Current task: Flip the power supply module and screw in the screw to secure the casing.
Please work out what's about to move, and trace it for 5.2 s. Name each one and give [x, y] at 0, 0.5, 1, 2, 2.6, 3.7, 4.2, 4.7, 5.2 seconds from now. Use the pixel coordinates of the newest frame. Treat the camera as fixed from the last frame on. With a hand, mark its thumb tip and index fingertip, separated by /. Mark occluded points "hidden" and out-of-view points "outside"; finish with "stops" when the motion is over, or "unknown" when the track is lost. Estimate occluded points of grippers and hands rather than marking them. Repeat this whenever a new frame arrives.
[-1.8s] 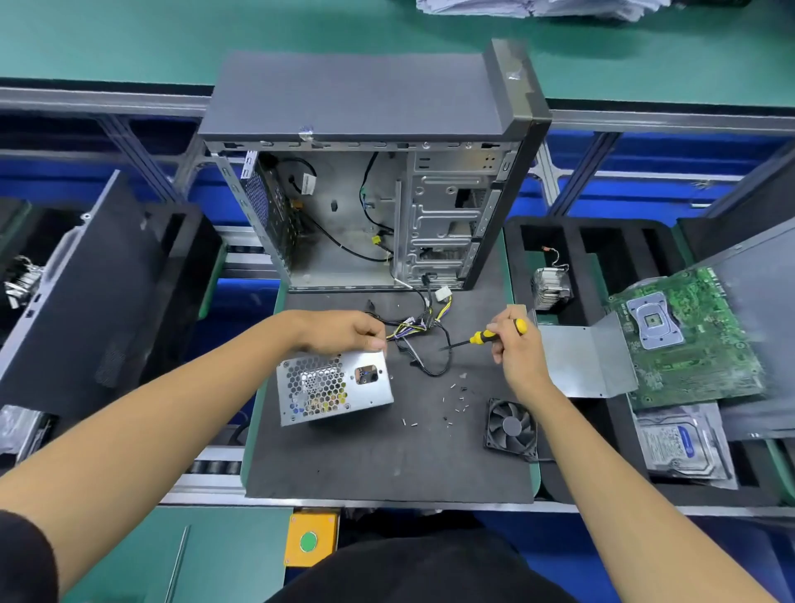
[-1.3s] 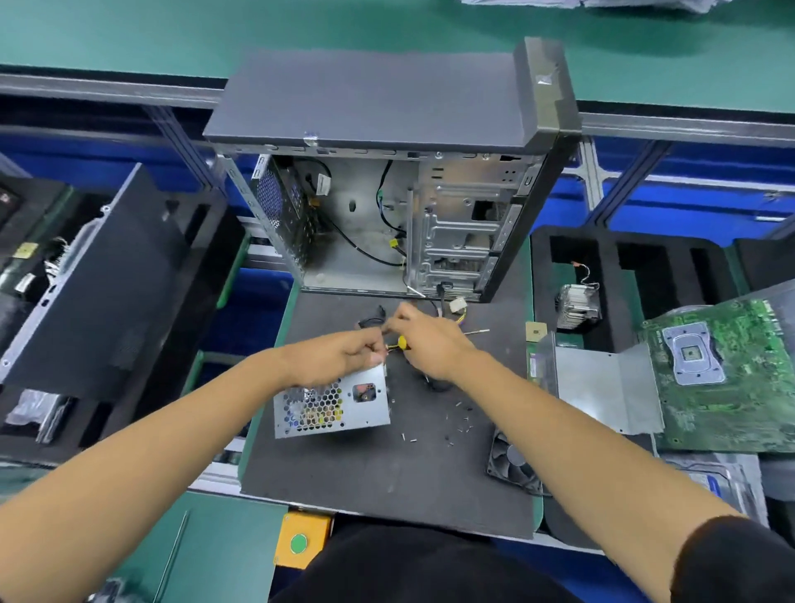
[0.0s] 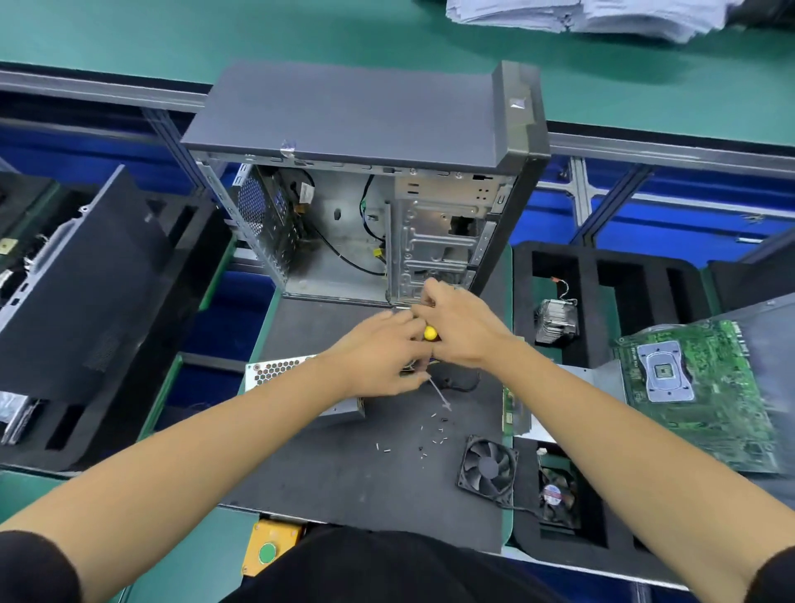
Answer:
silver power supply with cables: [296, 380] [296, 380] [296, 380] [296, 380] [296, 380] [296, 380] [296, 380] [303, 393] [308, 395]
yellow and black screwdriver: [430, 333] [476, 333] [483, 345] [415, 321] [413, 321] [361, 352] [344, 324] [334, 317] [332, 314]
small screw: hidden hidden hidden [376, 370] [374, 367] [352, 381] [309, 369] [306, 363] [305, 361]
left hand: [428, 378]/[415, 372] [415, 431]/[413, 410] [428, 423]/[413, 410] [375, 371]/[374, 363] [372, 371]/[369, 369] [336, 382]/[344, 386] [299, 325]/[323, 326] [369, 330]/[367, 382] [364, 350]/[331, 368]
right hand: [421, 341]/[426, 330] [463, 340]/[477, 334] [471, 347]/[484, 344] [409, 296]/[429, 306] [409, 294]/[431, 305] [350, 337]/[371, 335] [342, 302]/[352, 304] [333, 298]/[341, 299] [329, 293]/[339, 294]

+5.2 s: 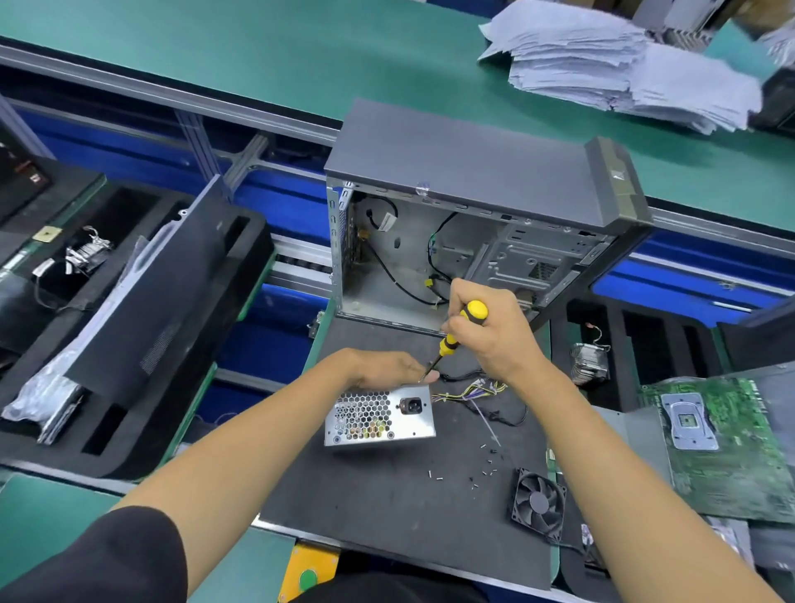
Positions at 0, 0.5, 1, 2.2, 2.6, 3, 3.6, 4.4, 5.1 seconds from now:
yellow and black screwdriver: [451, 341] [449, 343] [449, 346] [441, 365] [437, 357] [440, 364] [439, 368] [432, 358] [427, 358]
small screw: [423, 383] [420, 381] [421, 380] [424, 402] [424, 401] [422, 408] [425, 407] [430, 404] [430, 402]
left hand: [441, 376]/[405, 391] [412, 406]/[417, 409] [409, 398]/[421, 406] [417, 398]/[419, 408] [417, 400]/[418, 408] [419, 402]/[420, 409] [418, 391]/[409, 400] [437, 384]/[396, 387] [438, 383]/[419, 389]
right hand: [447, 320]/[462, 323] [447, 321]/[460, 324] [448, 323]/[459, 327] [433, 355]/[449, 353] [433, 353]/[441, 335] [440, 369]/[438, 356] [449, 363]/[442, 366] [438, 346]/[427, 350] [428, 354]/[429, 346]

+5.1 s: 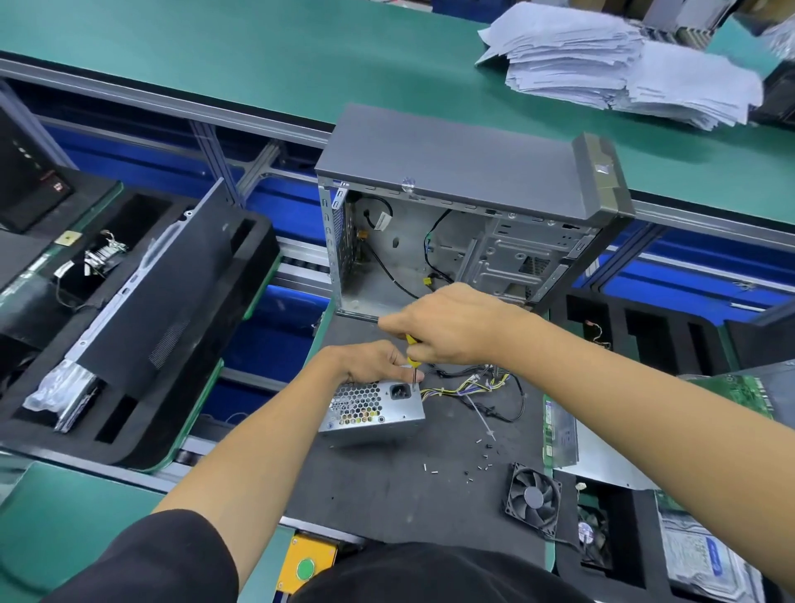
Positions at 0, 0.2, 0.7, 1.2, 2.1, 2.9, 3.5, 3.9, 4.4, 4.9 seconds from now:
yellow and black screwdriver: [412, 347] [410, 349] [416, 351] [419, 357] [420, 358] [420, 360] [426, 356] [417, 361] [415, 358] [413, 355]
left hand: [429, 375]/[414, 383] [425, 376]/[405, 381] [430, 377]/[417, 389] [424, 376]/[399, 389] [424, 376]/[400, 391] [423, 376]/[400, 390] [424, 375]/[412, 392] stops
right hand: [414, 343]/[414, 335] [416, 346]/[404, 351] [415, 344]/[403, 336] [417, 335]/[417, 329] [416, 339]/[414, 325] [413, 332]/[413, 325] [432, 350]/[416, 332] [409, 342]/[408, 333] [421, 345]/[403, 341] [423, 341]/[406, 336]

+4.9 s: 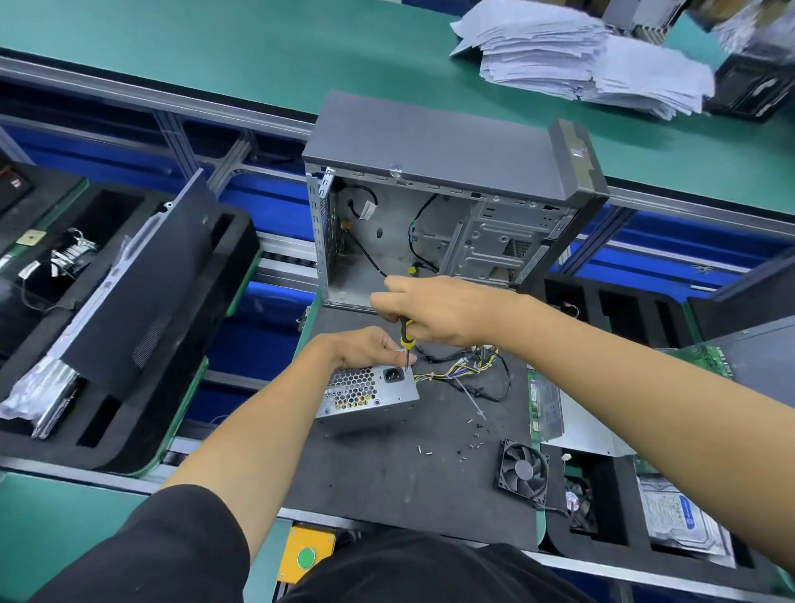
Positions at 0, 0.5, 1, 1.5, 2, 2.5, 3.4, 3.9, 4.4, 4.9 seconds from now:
yellow and black screwdriver: [407, 336] [413, 333] [410, 335] [412, 335] [447, 328] [538, 390] [541, 377] [529, 364] [507, 347] [445, 337]
small screw: hidden hidden hidden hidden hidden hidden [476, 416] [472, 405] [453, 392] [408, 383]
left hand: [418, 358]/[399, 377] [415, 358]/[403, 376] [416, 357]/[405, 377] [416, 357]/[400, 376] [416, 334]/[408, 336] [470, 461]/[464, 442] [469, 425]/[470, 417] [467, 412]/[464, 406] [447, 395]/[446, 387] [400, 384]/[403, 376]
right hand: [417, 322]/[400, 318] [421, 318]/[411, 308] [419, 316]/[407, 308] [411, 317]/[413, 305] [449, 315]/[452, 307] [542, 381]/[542, 374] [558, 367]/[548, 362] [537, 348]/[541, 347] [514, 329]/[515, 328] [457, 324]/[454, 316]

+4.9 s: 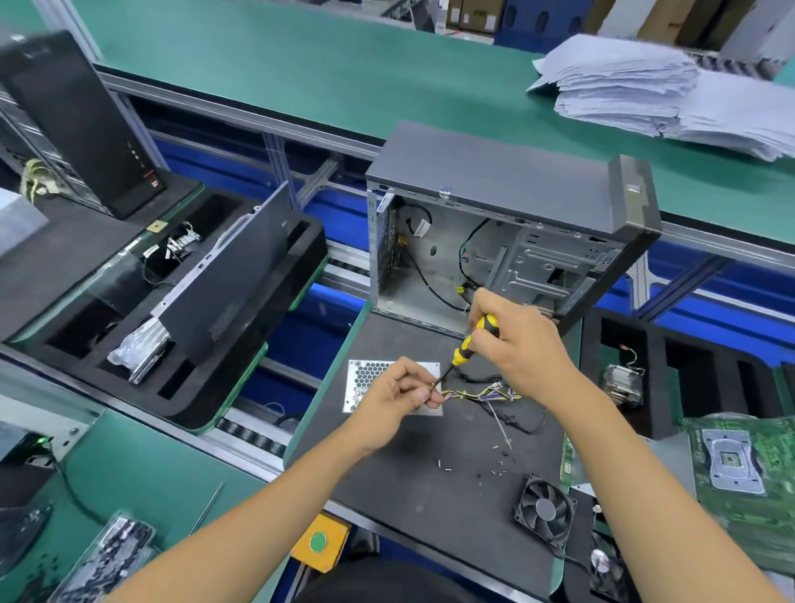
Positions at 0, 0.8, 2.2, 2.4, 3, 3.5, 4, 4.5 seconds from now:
yellow and black screwdriver: [466, 348] [418, 340] [414, 339] [412, 341] [410, 350] stops
small screw: [431, 390] [408, 382] stops
left hand: [424, 390]/[428, 383] [415, 380]/[410, 363] [406, 349]/[411, 352] [418, 360]/[396, 370] [420, 360]/[402, 371] [427, 360]/[402, 369] [429, 367]/[405, 374] [431, 366]/[416, 365]
right hand: [479, 337]/[477, 329] [421, 332]/[424, 323] [413, 336]/[419, 328] [416, 336]/[419, 328] [414, 336]/[417, 329] [424, 333]/[417, 333] [426, 338]/[415, 336] [414, 333]/[413, 328]

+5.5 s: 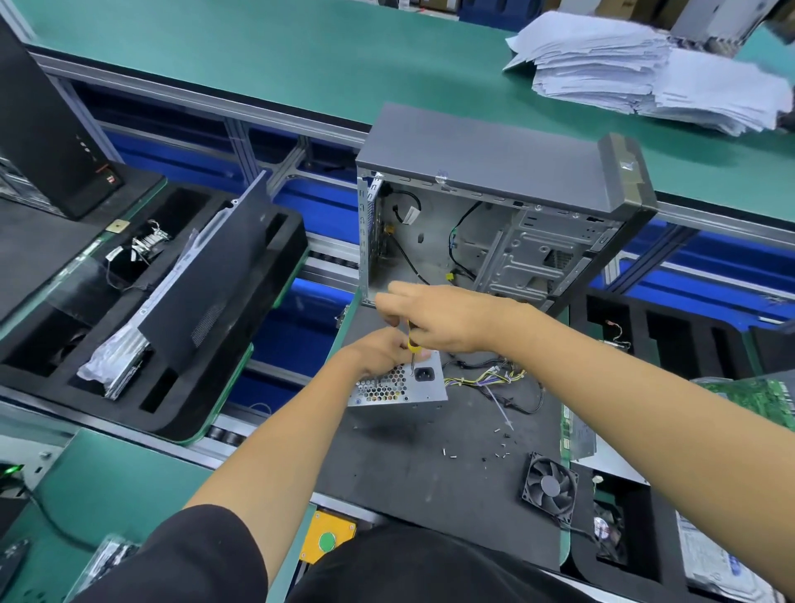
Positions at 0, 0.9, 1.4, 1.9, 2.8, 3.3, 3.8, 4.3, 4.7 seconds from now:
silver power supply with cables: [396, 384] [397, 385] [397, 386] [398, 386] [399, 387] [398, 386] [399, 386] [397, 389] [414, 372]
yellow and black screwdriver: [414, 341] [415, 337] [418, 339] [417, 333] [420, 335] [419, 340] [414, 332] [425, 335] [527, 357]
left hand: [431, 352]/[413, 357] [432, 350]/[407, 358] [431, 352]/[404, 365] [428, 353]/[408, 365] [428, 352]/[407, 368] [423, 353]/[404, 365] [430, 351]/[408, 363] [419, 370]/[412, 370] [424, 398]/[415, 381]
right hand: [419, 329]/[400, 323] [416, 320]/[403, 312] [418, 322]/[408, 312] [424, 327]/[401, 319] [421, 323]/[418, 311] [423, 325]/[432, 314] [420, 321]/[417, 310] [430, 315]/[433, 311] [560, 349]/[554, 341]

